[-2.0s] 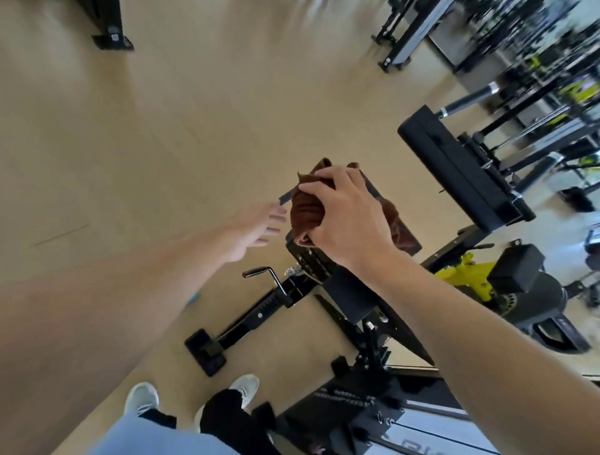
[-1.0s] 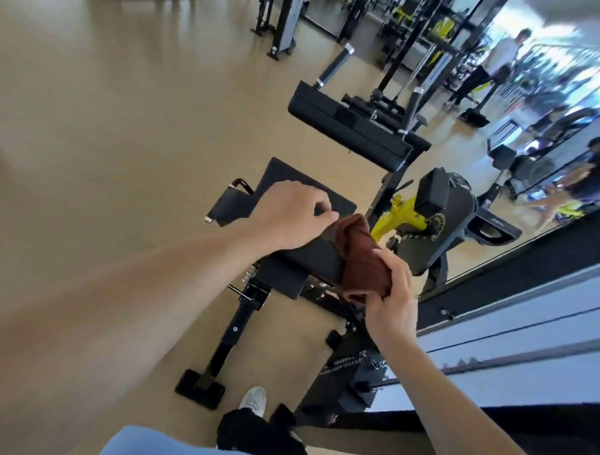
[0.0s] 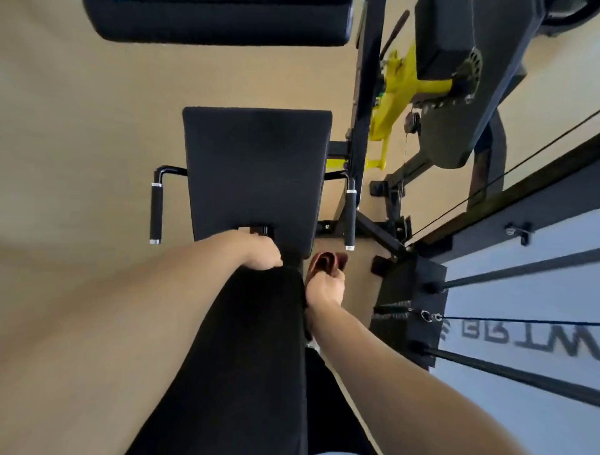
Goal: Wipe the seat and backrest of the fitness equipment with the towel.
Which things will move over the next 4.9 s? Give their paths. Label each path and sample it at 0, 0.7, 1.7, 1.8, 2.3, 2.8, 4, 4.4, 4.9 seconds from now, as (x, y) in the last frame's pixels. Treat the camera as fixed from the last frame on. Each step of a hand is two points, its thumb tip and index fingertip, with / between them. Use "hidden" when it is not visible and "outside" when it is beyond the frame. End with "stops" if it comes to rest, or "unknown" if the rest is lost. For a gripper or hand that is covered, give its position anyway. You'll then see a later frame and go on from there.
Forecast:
brown towel: (325, 266) (300, 252) outside outside outside outside outside (179, 424) (175, 431)
left hand: (273, 259)/(272, 256) (280, 257)/(274, 253) outside/(30, 274) outside outside outside outside (143, 449)/(141, 422) (157, 443)/(171, 418)
right hand: (320, 273)/(326, 266) (288, 249)/(292, 246) outside outside outside outside outside (162, 426)/(175, 429) (158, 433)/(175, 427)

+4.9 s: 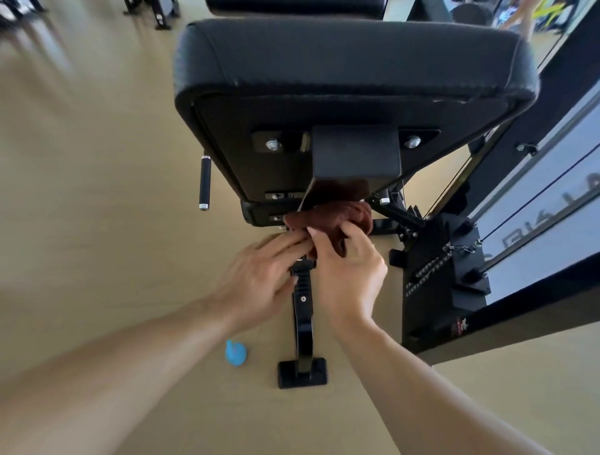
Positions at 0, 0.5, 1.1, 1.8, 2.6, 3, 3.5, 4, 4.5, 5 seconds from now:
brown towel: (330, 220) (324, 217) (265, 210) (247, 144) (336, 237) (412, 167) (397, 178) (351, 204) (377, 184) (396, 216)
left hand: (290, 278)/(309, 239) (296, 276)/(306, 226) (249, 255)/(240, 199) (232, 213)/(223, 163) (290, 299)/(317, 244) (355, 270)/(362, 210) (339, 273)/(339, 223) (329, 256)/(330, 207) (316, 252)/(314, 206) (324, 258)/(295, 206)
right hand: (315, 223)/(326, 222) (311, 227)/(324, 222) (259, 217)/(264, 214) (235, 162)/(249, 153) (333, 250)/(333, 246) (387, 173)/(413, 161) (372, 190)/(391, 180) (345, 206)/(349, 200) (369, 191)/(374, 181) (385, 233)/(393, 210)

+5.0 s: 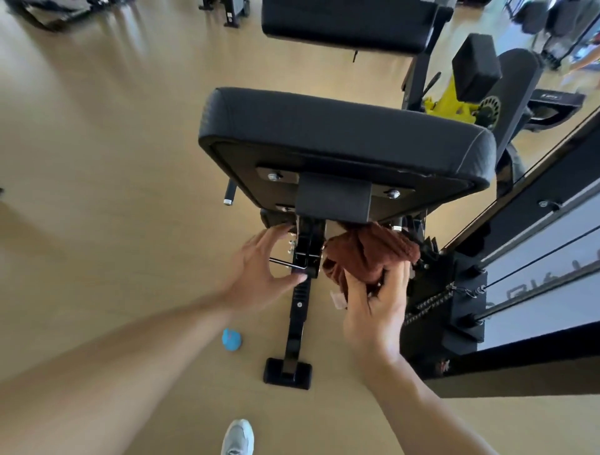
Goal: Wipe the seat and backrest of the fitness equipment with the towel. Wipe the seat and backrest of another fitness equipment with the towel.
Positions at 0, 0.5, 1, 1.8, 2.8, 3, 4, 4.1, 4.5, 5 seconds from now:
brown towel: (366, 254) (311, 256) (326, 219) (300, 287) outside outside outside outside outside outside
left hand: (306, 275)/(291, 225) (293, 264)/(290, 255) (299, 254)/(293, 234) (250, 305)/(256, 300) outside outside outside outside outside outside
right hand: (355, 266)/(363, 249) (326, 243)/(331, 242) (308, 237)/(319, 210) (304, 293)/(310, 269) outside outside outside outside outside outside

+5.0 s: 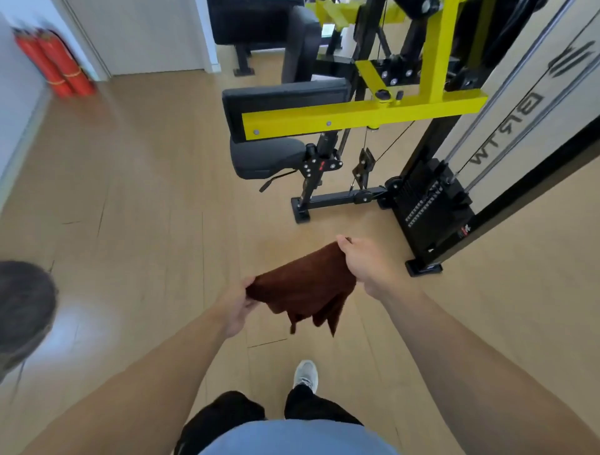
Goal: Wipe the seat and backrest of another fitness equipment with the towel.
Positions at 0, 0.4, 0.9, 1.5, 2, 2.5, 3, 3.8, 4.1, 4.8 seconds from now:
brown towel: (306, 286) (249, 222) (211, 180) (189, 81) (228, 64) (239, 48) (254, 9) (290, 26) (288, 30) (288, 63)
left hand: (254, 283)/(265, 283) (218, 239)/(217, 243) (174, 148)/(177, 161) (161, 73)/(160, 75) (217, 55)/(209, 58) (261, 29)/(262, 42) outside (308, 9)/(310, 16) (303, 14)/(302, 29) (300, 4)/(306, 20)
right hand: (341, 234)/(335, 247) (284, 177)/(279, 187) (234, 162)/(227, 167) (219, 43)/(228, 40) (267, 51)/(263, 55) (253, 23)/(251, 31) outside (288, 24)/(312, 6) (288, 25)/(304, 16) (290, 64)/(295, 60)

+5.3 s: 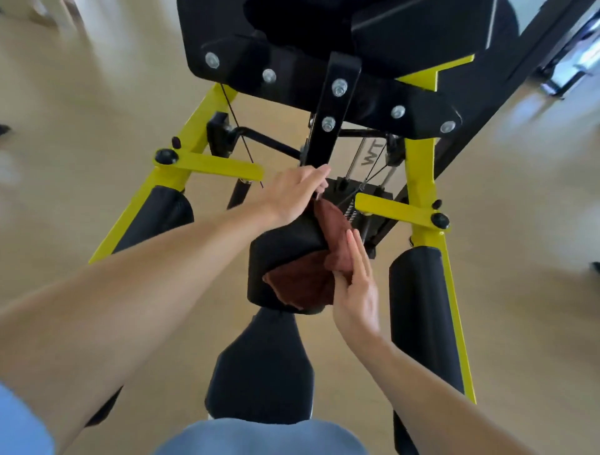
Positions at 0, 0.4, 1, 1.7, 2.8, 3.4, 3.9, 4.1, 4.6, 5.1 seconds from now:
brown towel: (319, 263) (321, 280) (305, 262) (289, 266) (279, 257) (306, 296) (301, 308) (279, 304) (285, 290) (304, 263)
left hand: (325, 166)/(327, 195) (332, 176)/(327, 200) (287, 154)/(307, 175) (220, 225)/(247, 238) (256, 170)/(279, 188) (322, 192)/(311, 212) (318, 190)/(313, 214) (317, 188)/(313, 213) (315, 184)/(317, 210) (311, 207)/(305, 218)
right hand: (339, 266)/(348, 230) (333, 272)/(345, 253) (288, 250)/(296, 205) (258, 262)/(255, 209) (279, 262)/(256, 229) (337, 289)/(336, 283) (329, 306)/(311, 293) (293, 297)/(276, 293) (310, 275)/(310, 263) (303, 245)/(305, 218)

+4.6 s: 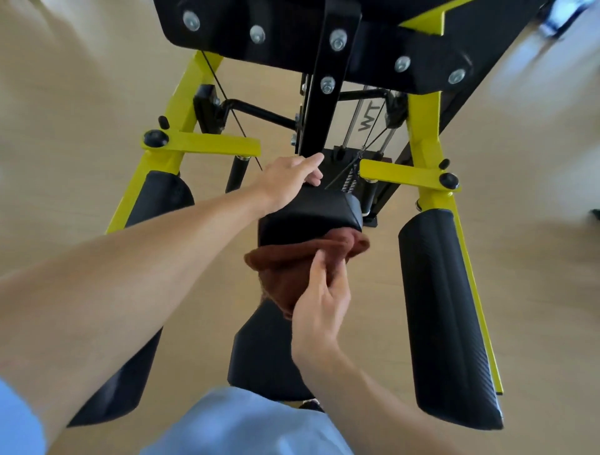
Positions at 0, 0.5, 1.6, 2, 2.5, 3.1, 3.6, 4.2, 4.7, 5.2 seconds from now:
brown towel: (300, 266) (317, 237) (300, 241) (293, 244) (272, 210) (294, 214) (267, 218) (258, 230) (335, 206) (332, 289)
left hand: (320, 153)/(324, 181) (318, 178)/(311, 190) (276, 182)/(287, 175) (245, 210)/(265, 204) (258, 197)/(245, 181) (276, 234)/(278, 196) (208, 247)/(211, 229) (211, 209)/(225, 193) (313, 157)/(314, 165) (343, 189)/(340, 173)
right hand: (325, 249)/(322, 237) (315, 219)/(313, 190) (292, 231)/(300, 175) (263, 231)/(256, 188) (254, 187)/(249, 193) (299, 238)/(296, 187) (257, 263)/(256, 243) (267, 250)/(252, 244) (334, 232)/(339, 200) (341, 279)/(325, 278)

